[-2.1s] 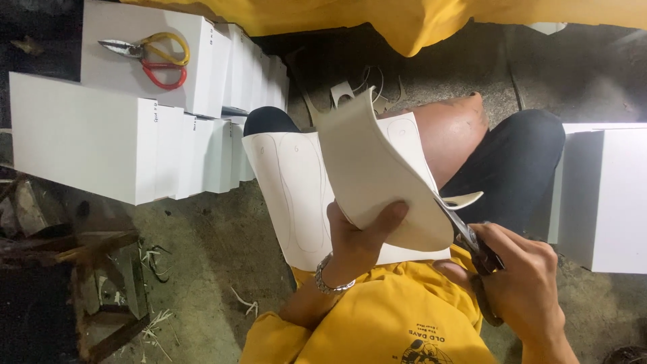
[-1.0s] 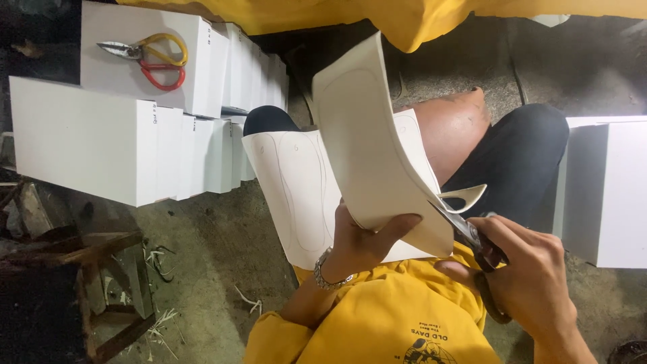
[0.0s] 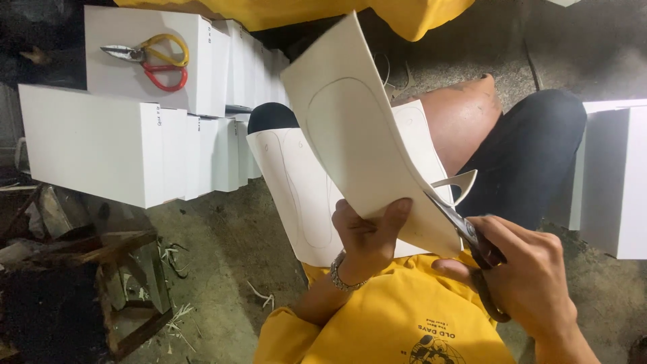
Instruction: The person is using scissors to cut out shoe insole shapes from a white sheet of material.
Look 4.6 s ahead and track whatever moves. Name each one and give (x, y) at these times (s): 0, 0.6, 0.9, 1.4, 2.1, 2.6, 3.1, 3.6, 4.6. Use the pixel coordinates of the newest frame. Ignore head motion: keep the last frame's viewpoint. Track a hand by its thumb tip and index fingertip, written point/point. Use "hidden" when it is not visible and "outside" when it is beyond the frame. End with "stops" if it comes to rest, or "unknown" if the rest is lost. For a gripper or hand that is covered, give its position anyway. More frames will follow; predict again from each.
large black-handled scissors: (473, 240) (471, 242) (473, 246) (468, 257) (457, 248) (458, 254) (463, 254) (472, 253) (471, 250)
white insole piece: (366, 147) (373, 148) (381, 148) (405, 164) (383, 160) (384, 174) (395, 177) (405, 182) (423, 199)
left hand: (407, 204)/(397, 209) (414, 203)/(398, 222) (417, 210)/(393, 215) (390, 189)/(397, 192) (401, 200)/(372, 223) (409, 205)/(381, 227) (416, 205)/(386, 229) (424, 211)/(393, 233) (438, 209)/(406, 238)
right hand: (435, 270)/(467, 234) (431, 266)/(465, 236) (431, 266)/(466, 239) (434, 293)/(454, 245) (458, 253)/(450, 231) (453, 251)/(448, 236) (463, 252)/(453, 238) (471, 245)/(459, 236) (474, 246)/(458, 233)

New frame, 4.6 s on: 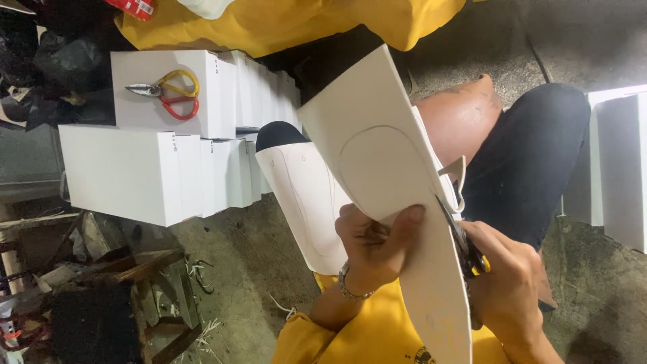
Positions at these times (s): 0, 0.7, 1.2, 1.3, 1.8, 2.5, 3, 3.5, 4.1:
large black-handled scissors: (466, 249) (467, 244) (465, 244) (463, 241) (464, 241) (466, 239) (468, 235) (472, 235) (473, 238)
white insole piece: (402, 200) (412, 216) (415, 219) (413, 219) (419, 232) (425, 238) (416, 228) (408, 217) (412, 209)
left hand: (416, 209)/(391, 239) (414, 192)/(394, 218) (409, 199)/(399, 217) (410, 190)/(403, 186) (418, 200)/(411, 202) (416, 203)/(412, 214) (419, 206)/(406, 177) (419, 218)/(415, 183) (421, 229)/(424, 199)
right hand: (470, 245)/(452, 232) (452, 244)/(452, 226) (460, 247)/(451, 235) (456, 244)/(451, 230) (460, 239)/(450, 232) (468, 235)/(454, 230) (445, 244)/(463, 224) (442, 257)/(468, 225) (441, 267)/(474, 236)

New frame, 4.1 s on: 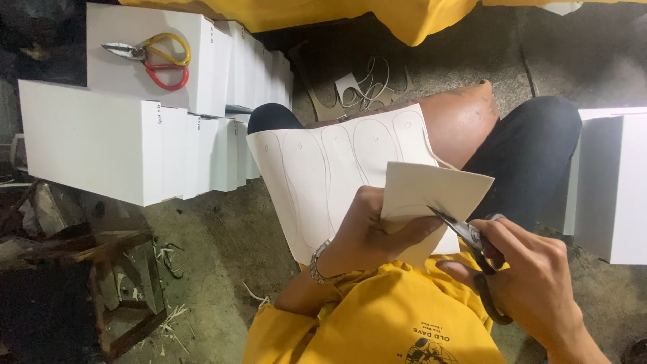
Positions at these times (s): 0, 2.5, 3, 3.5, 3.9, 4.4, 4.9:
large black-handled scissors: (475, 241) (475, 252) (481, 251) (486, 252) stops
white insole piece: (425, 207) (388, 217) (375, 222) (354, 220) (361, 210) (353, 196) (345, 183)
left hand: (435, 229)/(437, 198) (435, 213)/(432, 233) (437, 218)/(435, 212) (434, 218)/(437, 221) (436, 219)/(442, 208) (431, 224)/(436, 211) (426, 229)/(422, 203)
right hand: (442, 267)/(476, 238) (438, 263)/(467, 233) (442, 266)/(472, 230) (444, 276)/(477, 211) (446, 273)/(478, 216) (447, 279)/(483, 220) (447, 279)/(482, 213)

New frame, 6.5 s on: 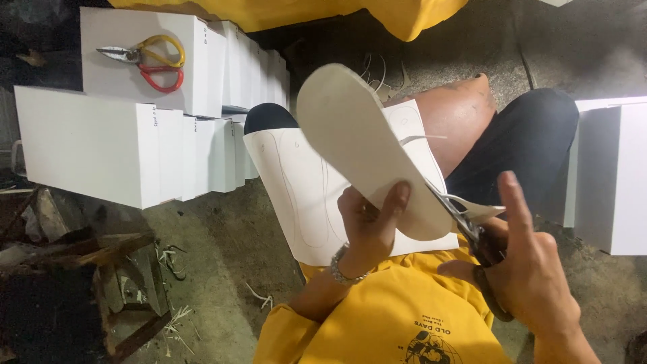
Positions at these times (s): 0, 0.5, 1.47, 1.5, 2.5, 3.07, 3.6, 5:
large black-handled scissors: (476, 240) (475, 238) (477, 240) (477, 240) (477, 235) (478, 231) (473, 230) (473, 226)
white insole piece: (369, 152) (349, 157) (369, 157) (369, 157) (367, 157) (373, 161) (378, 161) (389, 168)
left hand: (407, 192)/(397, 191) (415, 202)/(398, 178) (427, 203)/(417, 208) (427, 203)/(419, 206) (412, 189)/(406, 202) (420, 190)/(416, 194) (425, 195)/(423, 186) (420, 179)/(408, 168)
right hand: (445, 272)/(505, 178) (441, 274)/(507, 172) (439, 271)/(504, 184) (440, 271)/(504, 185) (435, 263)/(503, 192) (435, 252)/(509, 186) (432, 251)/(501, 189) (440, 247)/(472, 219)

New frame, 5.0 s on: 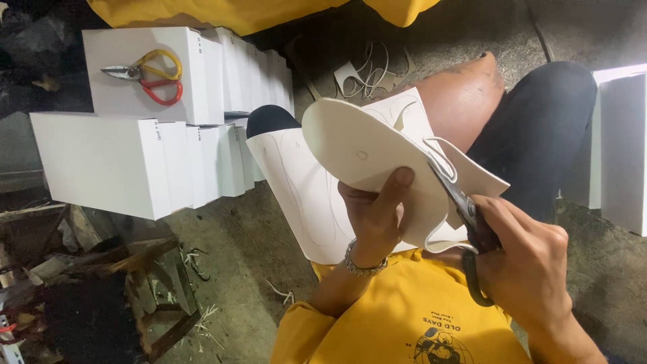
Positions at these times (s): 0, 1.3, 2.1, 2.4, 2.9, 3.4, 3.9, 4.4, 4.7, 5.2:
large black-handled scissors: (471, 216) (479, 214) (483, 161) (456, 177) (467, 121) (461, 120) (499, 94) (553, 173) (528, 239) (508, 261)
white insole piece: (382, 162) (392, 167) (388, 142) (401, 122) outside outside outside hidden hidden hidden
white sheet with traced insole outlines: (311, 192) (311, 192) (311, 192) (311, 192) (311, 192) (311, 192) (391, 158) (346, 173) (346, 166) (350, 162)
left hand: (407, 173)/(396, 162) (419, 181)/(397, 154) (401, 144)/(392, 141) (420, 116)/(401, 95) outside outside (385, 117)/(362, 80) (402, 257)/(401, 213) (395, 242)/(395, 219) (398, 226)/(407, 220)
right hand: (437, 241)/(470, 209) (464, 229)/(478, 214) (477, 172)/(445, 150) (426, 180)/(430, 182) (465, 103)/(443, 100) (452, 102)/(438, 110) (517, 84)/(488, 66) (603, 178)/(533, 144) (537, 238)/(504, 216) (485, 264)/(485, 242)

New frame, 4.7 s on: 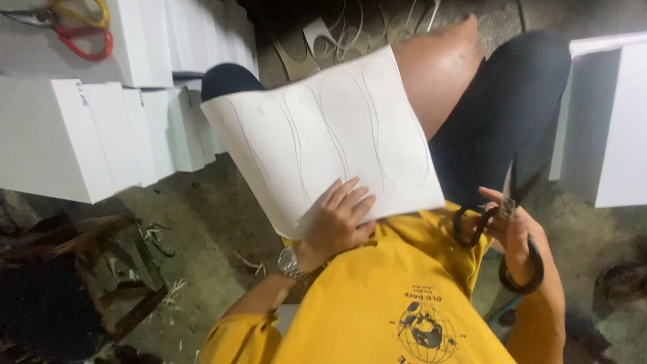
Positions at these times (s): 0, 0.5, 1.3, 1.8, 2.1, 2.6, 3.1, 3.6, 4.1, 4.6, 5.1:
large black-handled scissors: (504, 217) (486, 240) (471, 244) (464, 239) (462, 231) (466, 227) (461, 217) (465, 216) (457, 208) (455, 206) (454, 204)
white sheet with traced insole outlines: (323, 142) (329, 137) (361, 128) (363, 125) (368, 125) (363, 126) (358, 126) (355, 126) (358, 126) stops
left hand: (374, 221)/(374, 198) (378, 205)/(387, 199) (437, 206)/(441, 198) (436, 211)/(440, 200) (438, 211)/(439, 204) (439, 200)/(436, 199) (432, 205)/(435, 199) (431, 204)/(434, 200) (431, 209)/(435, 203) (427, 215)/(432, 209) (431, 217)/(424, 220)
right hand: (516, 217)/(481, 193) (464, 244)/(464, 221) (458, 247)/(457, 256) (445, 237)/(455, 252) (444, 231)/(453, 240) (444, 228)/(463, 245) (440, 213)/(459, 236) (442, 211)/(474, 234) (441, 202)/(457, 228) (436, 200)/(456, 227) (433, 201)/(448, 221)

